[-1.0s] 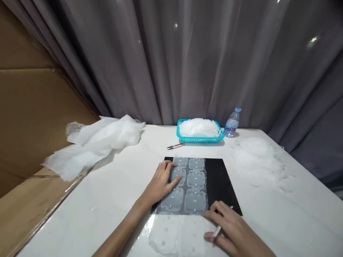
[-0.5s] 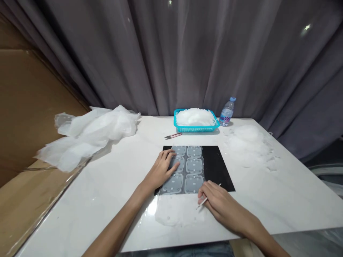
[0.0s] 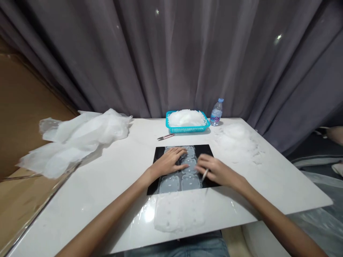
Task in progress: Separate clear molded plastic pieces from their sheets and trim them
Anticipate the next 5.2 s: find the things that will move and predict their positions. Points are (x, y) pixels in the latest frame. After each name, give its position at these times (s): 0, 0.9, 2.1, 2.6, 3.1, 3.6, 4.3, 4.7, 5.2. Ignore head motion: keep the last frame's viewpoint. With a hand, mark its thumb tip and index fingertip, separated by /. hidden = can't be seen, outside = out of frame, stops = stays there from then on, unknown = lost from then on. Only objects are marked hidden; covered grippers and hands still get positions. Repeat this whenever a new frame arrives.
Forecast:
white craft knife: (205, 173) (205, 153) (205, 154) (205, 154) (204, 154) (210, 151) (207, 154) (208, 152) (210, 151)
right hand: (197, 169)/(198, 173) (193, 157)/(193, 155) (193, 157)/(193, 158) (193, 157)/(192, 158) (193, 156)/(192, 158) (197, 154)/(197, 155) (196, 156)/(195, 157) (197, 156)/(196, 156) (198, 154)/(198, 155)

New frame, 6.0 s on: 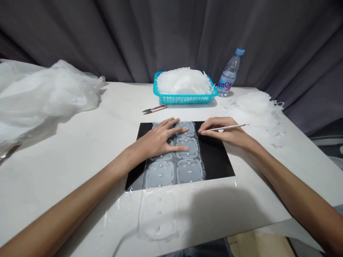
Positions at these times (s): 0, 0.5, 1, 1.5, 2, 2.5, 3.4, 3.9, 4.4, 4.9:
white craft knife: (223, 128) (214, 135) (209, 136) (207, 137) (214, 134) (209, 136) (213, 135) (207, 143) (203, 143) (201, 130)
left hand: (188, 152)/(187, 129) (188, 152)/(187, 129) (188, 152)/(187, 129) (188, 153)/(186, 130) (188, 153)/(188, 129) (188, 152)/(187, 129) (188, 153)/(188, 128) (189, 152)/(188, 128) (189, 151)/(186, 118) (189, 151)/(178, 115)
right hand: (201, 133)/(200, 134) (196, 138)/(194, 139) (191, 139)/(189, 140) (190, 140)/(187, 140) (196, 137)/(194, 138) (191, 140)/(189, 140) (194, 138)/(193, 138) (192, 142)/(186, 138) (187, 141)/(181, 136) (185, 127)/(183, 130)

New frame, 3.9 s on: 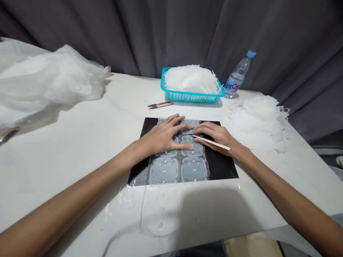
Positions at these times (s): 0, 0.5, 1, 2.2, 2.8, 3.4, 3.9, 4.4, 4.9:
white craft knife: (212, 142) (208, 143) (208, 129) (205, 140) (203, 146) (211, 148) (212, 148) (214, 145) (222, 146)
clear square plastic piece: (190, 126) (190, 126) (189, 123) (188, 128) (184, 128) (184, 129) (182, 129) (181, 125) (186, 124)
left hand: (194, 150)/(193, 127) (194, 150)/(191, 116) (194, 149)/(184, 113) (187, 137)/(180, 125) (189, 123)/(176, 121) (190, 134)/(186, 120) (192, 140)/(188, 126) (192, 131)/(165, 125) (199, 126)/(169, 125)
right hand: (197, 140)/(192, 136) (192, 139)/(186, 134) (192, 124)/(189, 127) (192, 138)/(192, 127) (193, 136)/(188, 134) (198, 138)/(189, 133) (198, 137)/(191, 134) (195, 134)/(194, 135) (199, 135)/(197, 135)

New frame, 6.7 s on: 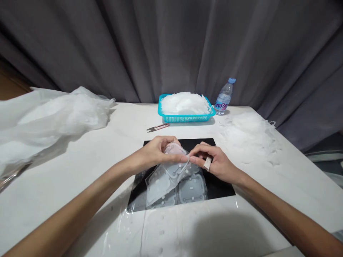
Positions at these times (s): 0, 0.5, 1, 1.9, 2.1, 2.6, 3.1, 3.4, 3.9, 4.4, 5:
white craft knife: (208, 161) (202, 157) (209, 153) (200, 167) (198, 170) (202, 169) (203, 174) (230, 128) (216, 150) (203, 144) (191, 139)
clear square plastic piece: (176, 160) (185, 164) (185, 154) (189, 150) (186, 142) (187, 146) (186, 157) (213, 133) (196, 140) (185, 157) (194, 161)
left hand: (190, 160)/(180, 156) (199, 175)/(191, 156) (194, 161)/(188, 150) (196, 154)/(187, 150) (194, 143)/(188, 143) (191, 145)/(191, 146) (186, 170)/(187, 153) (184, 170)/(183, 164) (181, 139)/(175, 138) (192, 154)/(189, 150) (194, 165)/(192, 170)
right hand: (189, 159)/(188, 161) (196, 154)/(196, 157) (194, 148)/(195, 151) (188, 161)/(191, 163) (187, 160)/(182, 159) (195, 154)/(194, 151) (191, 161)/(185, 162) (214, 126)/(215, 131) (201, 141)/(203, 144) (191, 141)/(191, 147) (196, 140)/(191, 140)

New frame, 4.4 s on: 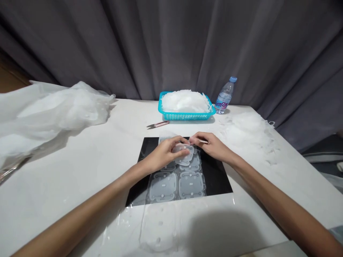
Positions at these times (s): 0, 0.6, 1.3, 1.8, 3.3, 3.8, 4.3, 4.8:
white craft knife: (203, 141) (191, 137) (199, 145) stops
pink-handled thread snips: (158, 124) (158, 124) (158, 124) hidden (192, 157) (192, 161) (195, 162) (192, 164)
clear square plastic piece: (184, 154) (193, 159) (180, 147) (163, 135) (172, 162) (169, 167) (170, 167) (172, 172)
left hand: (191, 151)/(188, 148) (193, 163)/(191, 167) (185, 147)/(186, 147) (167, 131)/(164, 124) (178, 166)/(179, 163) (178, 169)/(183, 167) (178, 170)/(183, 168) (178, 175)/(188, 172)
right hand: (190, 139)/(191, 144) (196, 138)/(190, 138) (194, 136)/(197, 136) (162, 131)/(161, 131) (197, 161)/(184, 153) (198, 164)/(184, 155) (201, 164)/(187, 157) (199, 167)/(186, 163)

